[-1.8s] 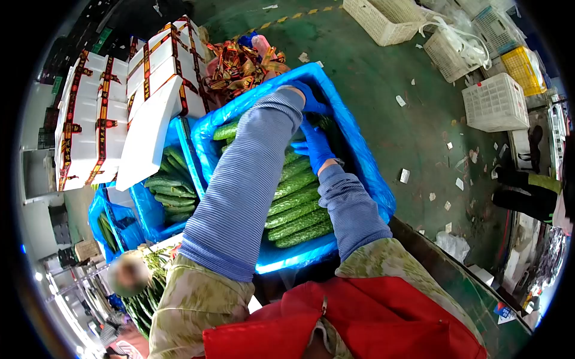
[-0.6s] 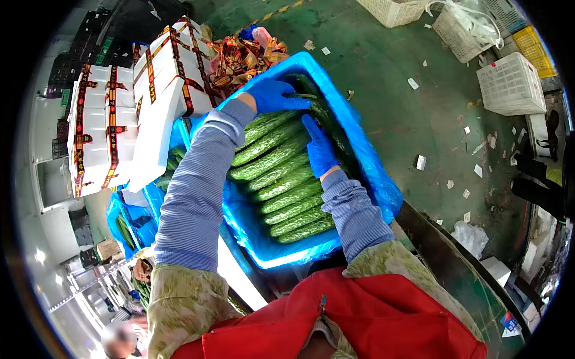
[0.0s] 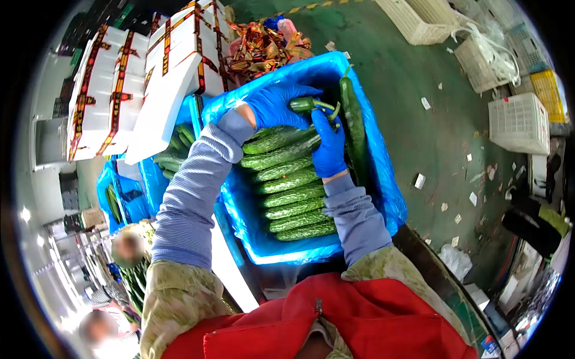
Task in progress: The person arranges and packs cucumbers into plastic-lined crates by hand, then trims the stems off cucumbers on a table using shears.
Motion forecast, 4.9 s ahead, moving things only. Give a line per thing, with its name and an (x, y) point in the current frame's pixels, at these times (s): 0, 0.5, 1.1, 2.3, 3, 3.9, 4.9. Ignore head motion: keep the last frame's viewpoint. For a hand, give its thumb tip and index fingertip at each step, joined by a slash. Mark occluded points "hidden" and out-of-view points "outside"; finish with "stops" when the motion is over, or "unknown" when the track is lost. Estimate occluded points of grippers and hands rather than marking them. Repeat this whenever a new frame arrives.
bunch of green cucumbers: (283, 137) (256, 168) outside (200, 298) (188, 318) (197, 310) (197, 310)
long green cucumber: (354, 124) (354, 124) (354, 124) (354, 124) hidden hidden (336, 141)
left hand: (307, 126)/(325, 93) (277, 118)/(261, 64) unknown
right hand: (315, 116)/(315, 104) (286, 104)/(265, 90) unknown

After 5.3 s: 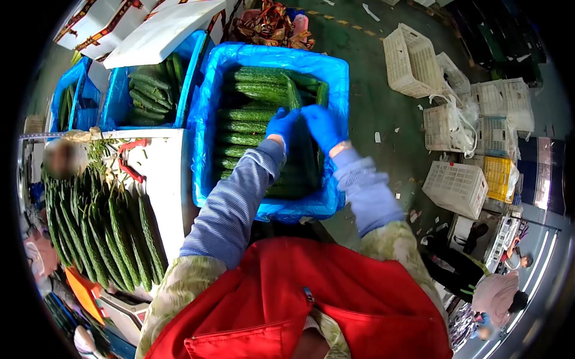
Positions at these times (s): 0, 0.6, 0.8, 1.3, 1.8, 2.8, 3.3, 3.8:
long green cucumber: (301, 126) (273, 117) (210, 125) (132, 207) (69, 261) (80, 237) (80, 250) hidden
long green cucumber: (322, 101) (321, 130) (324, 116) (182, 168) (93, 241) (96, 241) (96, 241) hidden
left hand: (299, 107)/(290, 107) (281, 112)/(271, 97) (221, 124)/(204, 103) (127, 210)/(124, 167) (70, 256)/(60, 235) (84, 249)/(71, 235) (58, 265)/(51, 245) (286, 153)/(290, 116)
right hand: (307, 117)/(304, 115) (323, 120)/(319, 116) (334, 103)/(326, 100) (191, 223)/(184, 202) (91, 281)/(93, 283) (154, 243)/(155, 244) (243, 186)/(240, 179) (308, 167)/(305, 165)

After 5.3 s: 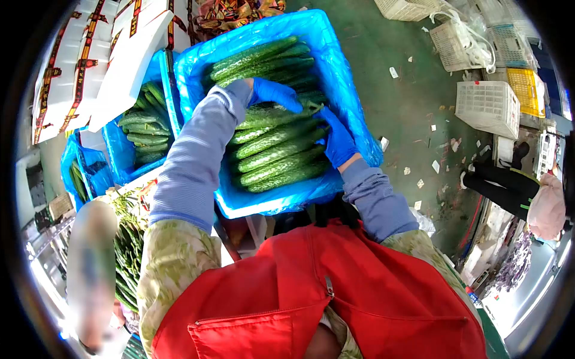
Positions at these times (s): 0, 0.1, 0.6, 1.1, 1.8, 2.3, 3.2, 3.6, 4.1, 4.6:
bunch of green cucumbers: (274, 124) (268, 117) (279, 121) (277, 121) (207, 161) outside (134, 267) (128, 280) stops
left hand: (299, 113)/(296, 95) (289, 110)/(295, 97) (298, 124)/(300, 109) (291, 143)/(293, 103) (241, 176)/(168, 130) unknown
right hand: (322, 111)/(314, 109) (316, 101)/(305, 101) (319, 117)/(318, 109) (315, 106)/(311, 102) (191, 119)/(184, 109) unknown

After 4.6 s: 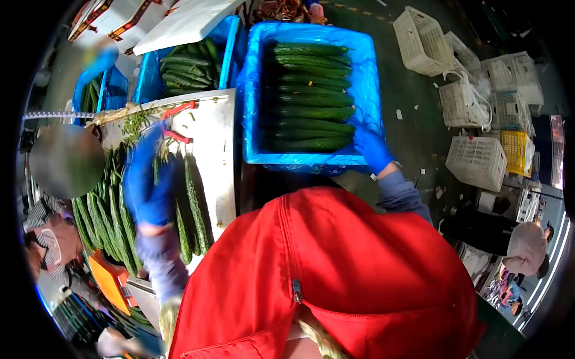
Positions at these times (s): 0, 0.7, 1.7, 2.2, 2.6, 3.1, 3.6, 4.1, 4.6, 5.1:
pair of green cucumbers: (310, 57) (310, 57) (315, 61) (322, 40) (101, 213) (104, 224) (106, 242) hidden hidden hidden
red-handled shears: (164, 119) (164, 119) (164, 119) (164, 119) (164, 119) (164, 119) (164, 119) (167, 126) (163, 104) (93, 164)
left hand: (170, 161)/(157, 130) (274, 115)/(271, 110) (305, 70)/(321, 42) (319, 50)/(304, 2) (123, 243)/(79, 219) (110, 229)/(85, 221) (156, 263)/(141, 261) (204, 281)/(192, 278) (154, 283)/(142, 281) (79, 226)/(71, 222)
right hand: (359, 129)/(354, 127) (327, 79)/(332, 69) (344, 63)/(339, 66) (348, 78)/(336, 73) (337, 93)/(326, 88) (294, 116)/(288, 111) (273, 120)/(262, 113) (174, 133)/(166, 113) (167, 119)/(161, 111) (99, 168)/(99, 162)

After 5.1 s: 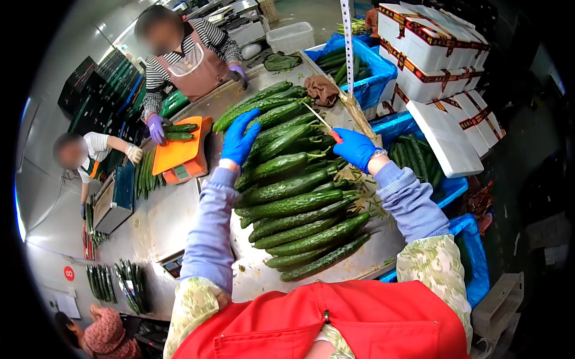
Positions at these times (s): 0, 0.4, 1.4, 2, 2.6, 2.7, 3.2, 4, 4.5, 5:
red-handled shears: (332, 133) (325, 132) (322, 133) (344, 142) (351, 144) (355, 151) (343, 159) (340, 157) (352, 154) (344, 148)
left hand: (259, 127)/(257, 111) (280, 127)/(270, 104) stops
right hand: (335, 147)/(336, 140) (327, 143)/(327, 138) (325, 141)/(326, 139) (340, 152)/(336, 153) (348, 154)/(340, 152) (353, 163)/(344, 160) (340, 169)/(338, 173) (338, 169)/(335, 168) (348, 164)/(343, 168) (339, 159)/(339, 163)

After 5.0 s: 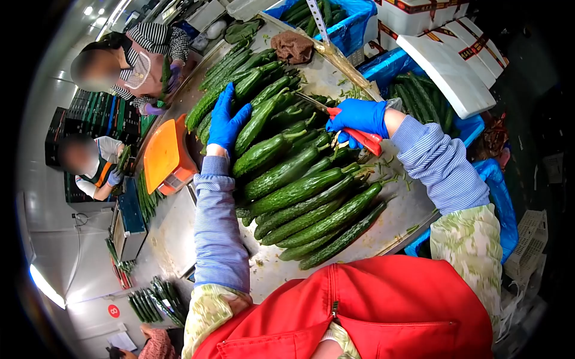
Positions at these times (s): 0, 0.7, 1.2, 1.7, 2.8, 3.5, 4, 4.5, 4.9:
red-handled shears: (332, 111) (345, 130) (340, 133) (332, 133) (347, 128) (343, 125) (339, 124) (371, 139) (356, 141)
right hand: (329, 127)/(330, 131) (352, 145)/(343, 136) (350, 153)/(334, 143) (339, 151)/(327, 145) (348, 147)/(340, 148) (349, 142)/(343, 145) (346, 139)/(340, 141) (379, 157)/(365, 158) (364, 159)/(358, 161)

